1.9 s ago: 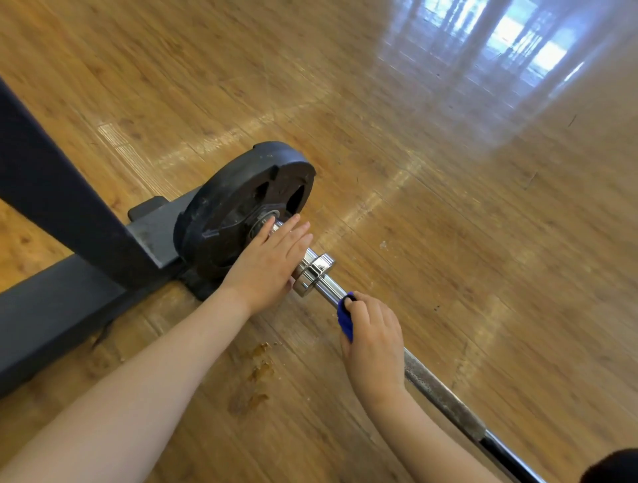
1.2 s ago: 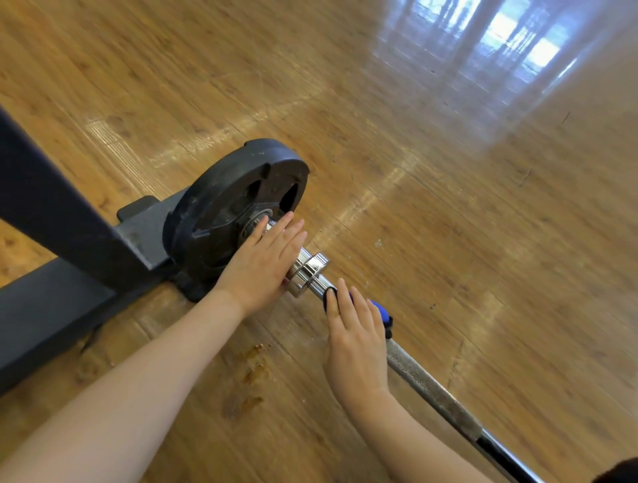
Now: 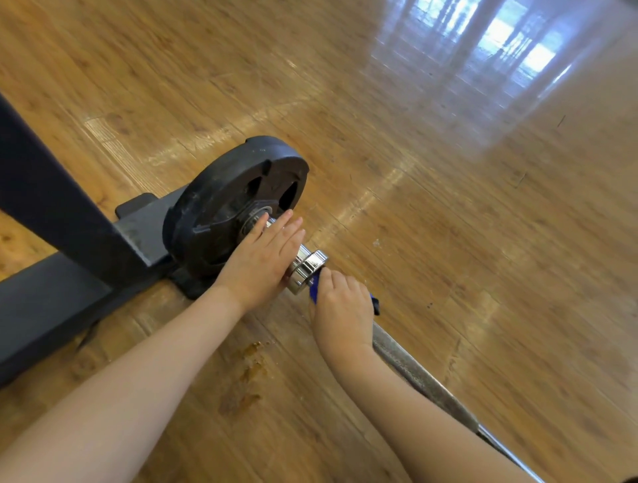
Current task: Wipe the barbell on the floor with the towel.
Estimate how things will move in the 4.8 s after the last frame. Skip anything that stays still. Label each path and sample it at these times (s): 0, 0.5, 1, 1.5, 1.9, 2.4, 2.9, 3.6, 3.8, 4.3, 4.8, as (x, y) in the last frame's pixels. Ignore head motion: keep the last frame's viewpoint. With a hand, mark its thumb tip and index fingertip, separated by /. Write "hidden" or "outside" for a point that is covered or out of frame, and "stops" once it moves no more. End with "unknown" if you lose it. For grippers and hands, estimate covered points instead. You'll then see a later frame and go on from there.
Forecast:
blue towel with black trim: (316, 287) (292, 273) (297, 270) (301, 260) (312, 258) (322, 284) (361, 300) (342, 313) (346, 317) (355, 322) (339, 310)
left hand: (274, 276)/(289, 230) (275, 248)/(279, 203) (246, 273)/(256, 220) (261, 275)/(272, 226) (254, 275)/(264, 224) (273, 265)/(285, 216) (279, 270)/(285, 218) (301, 277)/(335, 249) (307, 266)/(330, 250) (323, 270)/(340, 247) (316, 286)/(347, 237)
right hand: (316, 320)/(322, 297) (289, 281)/(287, 256) (287, 275)/(287, 241) (297, 268)/(300, 239) (307, 259)/(309, 247) (318, 286)/(326, 273) (329, 323)/(335, 287) (339, 340)/(350, 297) (342, 338)/(356, 297) (347, 341)/(364, 305) (340, 334)/(344, 306)

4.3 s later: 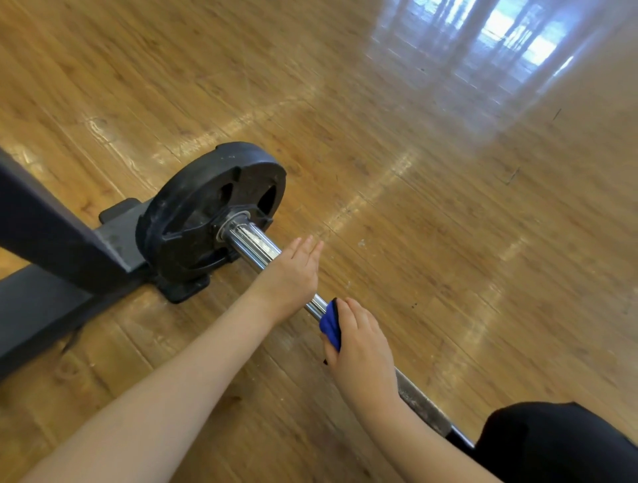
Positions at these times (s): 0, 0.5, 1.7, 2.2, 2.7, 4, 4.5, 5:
blue towel with black trim: (332, 325) (317, 312) (321, 311) (321, 311) (281, 265) (250, 255) (238, 226) (253, 238)
left hand: (302, 273)/(318, 250) (295, 289)/(323, 241) (274, 275)/(304, 240) (283, 286)/(312, 249) (257, 255)/(275, 209) (171, 223)/(168, 175) (169, 210)/(180, 170) (182, 252)/(178, 200)
right hand: (325, 343)/(341, 307) (318, 336)/(321, 309) (314, 334)/(325, 322) (311, 325)/(323, 317) (273, 286)/(288, 251) (257, 264)/(239, 235) (243, 235)/(244, 206) (261, 245)/(242, 223)

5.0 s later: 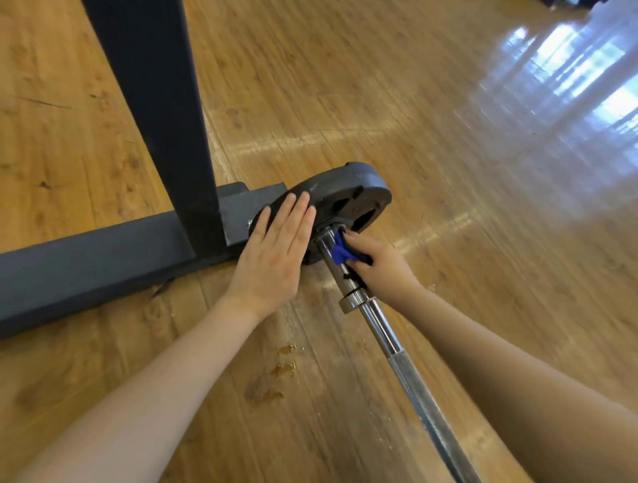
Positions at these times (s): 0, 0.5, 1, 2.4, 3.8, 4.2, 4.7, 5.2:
blue towel with black trim: (345, 252) (367, 295) (370, 302) (330, 248) (326, 241) (330, 270) (331, 264) (391, 171)
left hand: (289, 246)/(304, 200) (303, 282)/(338, 238) (327, 264)/(351, 263) (276, 306)/(296, 267) (280, 301)/(302, 264) (301, 246)/(298, 177) (297, 227)/(293, 162) (273, 252)/(274, 185)
right hand: (351, 261)/(339, 236) (371, 309)/(369, 271) (375, 317)/(370, 279) (326, 258)/(350, 245) (329, 257)/(352, 223) (343, 275)/(358, 236) (344, 270)/(353, 239) (391, 187)/(400, 145)

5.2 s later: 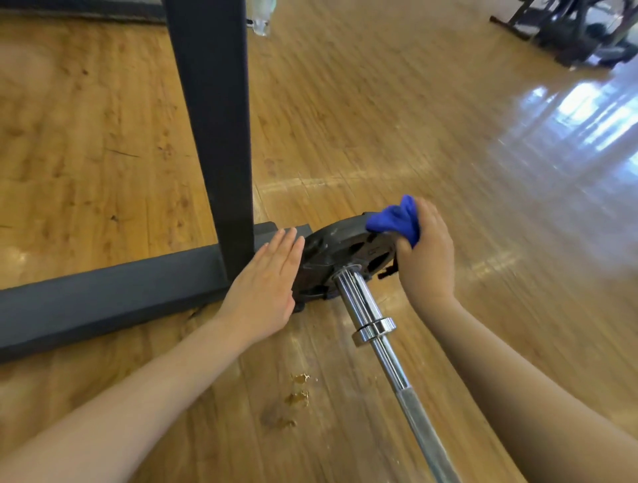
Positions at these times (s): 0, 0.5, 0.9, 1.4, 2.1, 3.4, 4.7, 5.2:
blue towel with black trim: (398, 221) (361, 234) (362, 236) (370, 177) (327, 229) (348, 218) (354, 191) (344, 231)
left hand: (294, 284)/(299, 229) (330, 264)/(322, 204) (331, 246)/(319, 173) (332, 254)/(327, 206) (322, 260)/(303, 217) (321, 260)/(300, 218) (328, 255)/(304, 200) (332, 254)/(304, 192)
right hand: (398, 235)/(406, 200) (373, 240)/(359, 207) (379, 247)/(359, 210) (376, 181)/(357, 160) (335, 231)/(316, 236) (362, 227)/(350, 231) (367, 189)/(345, 189) (360, 251)/(336, 228)

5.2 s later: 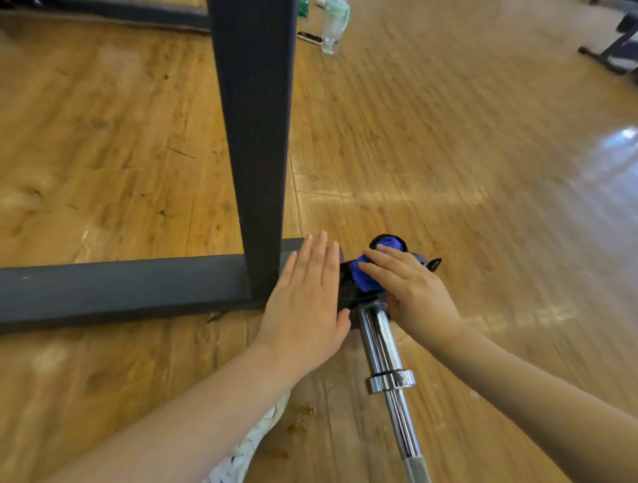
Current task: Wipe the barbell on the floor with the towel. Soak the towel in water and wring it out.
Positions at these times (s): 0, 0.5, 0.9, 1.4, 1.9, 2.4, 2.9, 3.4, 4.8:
blue towel with black trim: (374, 267) (374, 264) (250, 302) outside hidden outside outside hidden hidden
left hand: (355, 294)/(335, 226) (307, 294)/(312, 206) (46, 375)/outside unknown
right hand: (388, 291)/(366, 263) (390, 297)/(366, 265) (275, 310)/(250, 288) unknown

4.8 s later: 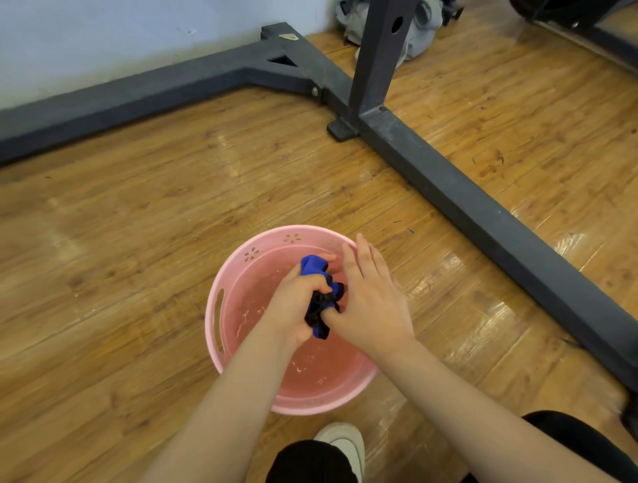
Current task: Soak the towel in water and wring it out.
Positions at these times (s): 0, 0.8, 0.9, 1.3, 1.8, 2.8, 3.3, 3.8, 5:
blue towel with black trim: (319, 294) (305, 293) (305, 295) (318, 305) (313, 303) (300, 295) (308, 292) (307, 296) (636, 310)
left hand: (330, 290)/(340, 260) (298, 234)/(305, 273) (306, 246)/(303, 273) (324, 265)/(316, 282) (321, 254)/(311, 277) (311, 259)/(310, 273) (302, 248)/(309, 267) (304, 264)/(305, 271) outside
right hand: (324, 300)/(345, 235) (317, 305)/(340, 239) (316, 306)/(339, 238) (318, 313)/(331, 244) (305, 311)/(345, 232) (314, 315)/(344, 235) (322, 301)/(334, 242) (321, 297)/(339, 239) outside

